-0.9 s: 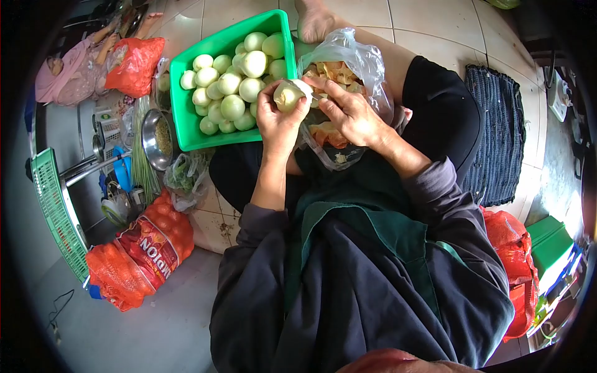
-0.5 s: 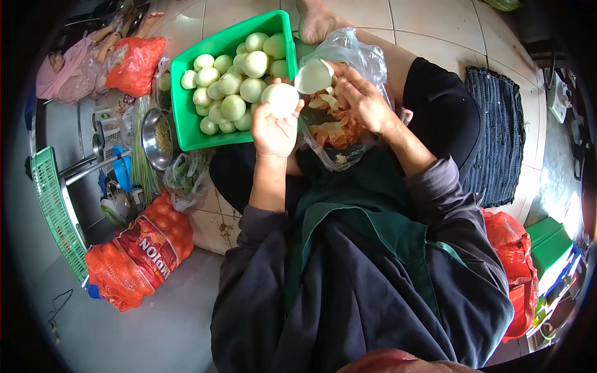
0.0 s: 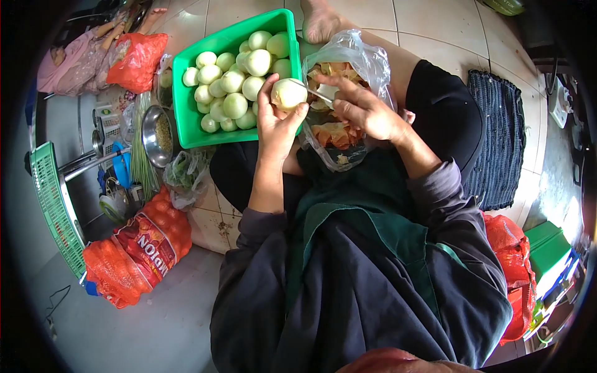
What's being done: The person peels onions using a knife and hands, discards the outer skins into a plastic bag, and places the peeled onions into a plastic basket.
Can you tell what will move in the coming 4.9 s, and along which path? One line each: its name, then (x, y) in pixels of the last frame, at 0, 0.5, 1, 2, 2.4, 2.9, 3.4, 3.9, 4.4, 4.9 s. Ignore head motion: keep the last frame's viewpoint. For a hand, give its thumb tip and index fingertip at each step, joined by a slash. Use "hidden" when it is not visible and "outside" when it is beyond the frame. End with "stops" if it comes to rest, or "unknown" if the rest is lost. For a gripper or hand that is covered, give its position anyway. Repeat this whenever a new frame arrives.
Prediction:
pale onion: (288, 94) (298, 99) (290, 100) (289, 99) (295, 97) (294, 98) (298, 102) (306, 103) (304, 105) (309, 107)
small paring knife: (317, 94) (321, 94) (327, 91) (338, 86) (321, 92) (315, 99) (315, 96) (319, 93) (317, 95) (333, 80)
left hand: (307, 103)/(276, 76) (315, 110)/(286, 76) (306, 114)/(276, 76) (308, 107)/(280, 82) (300, 105)/(286, 77) (316, 109)/(283, 84) (320, 108)/(286, 89) (328, 114)/(295, 89) (324, 115)/(293, 90) (321, 123)/(301, 85)
right hand: (335, 107)/(321, 81) (330, 102)/(313, 81) (346, 78)/(330, 60) (342, 97)/(338, 87) (334, 105)/(319, 85) (326, 112)/(309, 85) (326, 106)/(312, 86) (327, 98)/(320, 87) (327, 106)/(314, 90) (340, 87)/(329, 72)

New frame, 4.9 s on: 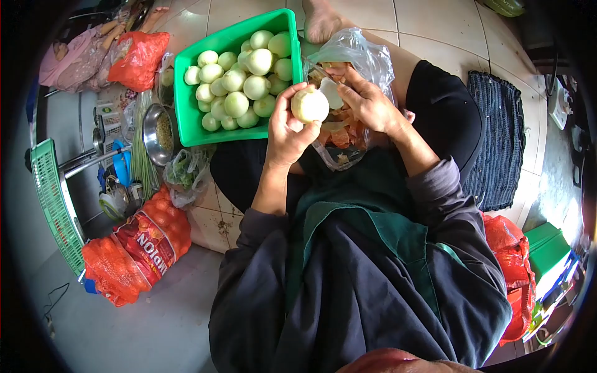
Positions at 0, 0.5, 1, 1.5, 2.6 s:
pale onion: (310, 105) (305, 107) (268, 92) (280, 102) hidden
small paring knife: (334, 79) (319, 99) (340, 81) (346, 75) (367, 51)
left hand: (322, 121)/(302, 84) (315, 124)/(300, 87) (283, 98)/(254, 77) (334, 117)/(329, 99) (306, 119)/(290, 97)
right hand: (340, 86)/(330, 71) (332, 105)/(314, 88) (337, 92)/(337, 85) (348, 89)/(345, 73) (366, 61)/(365, 49)

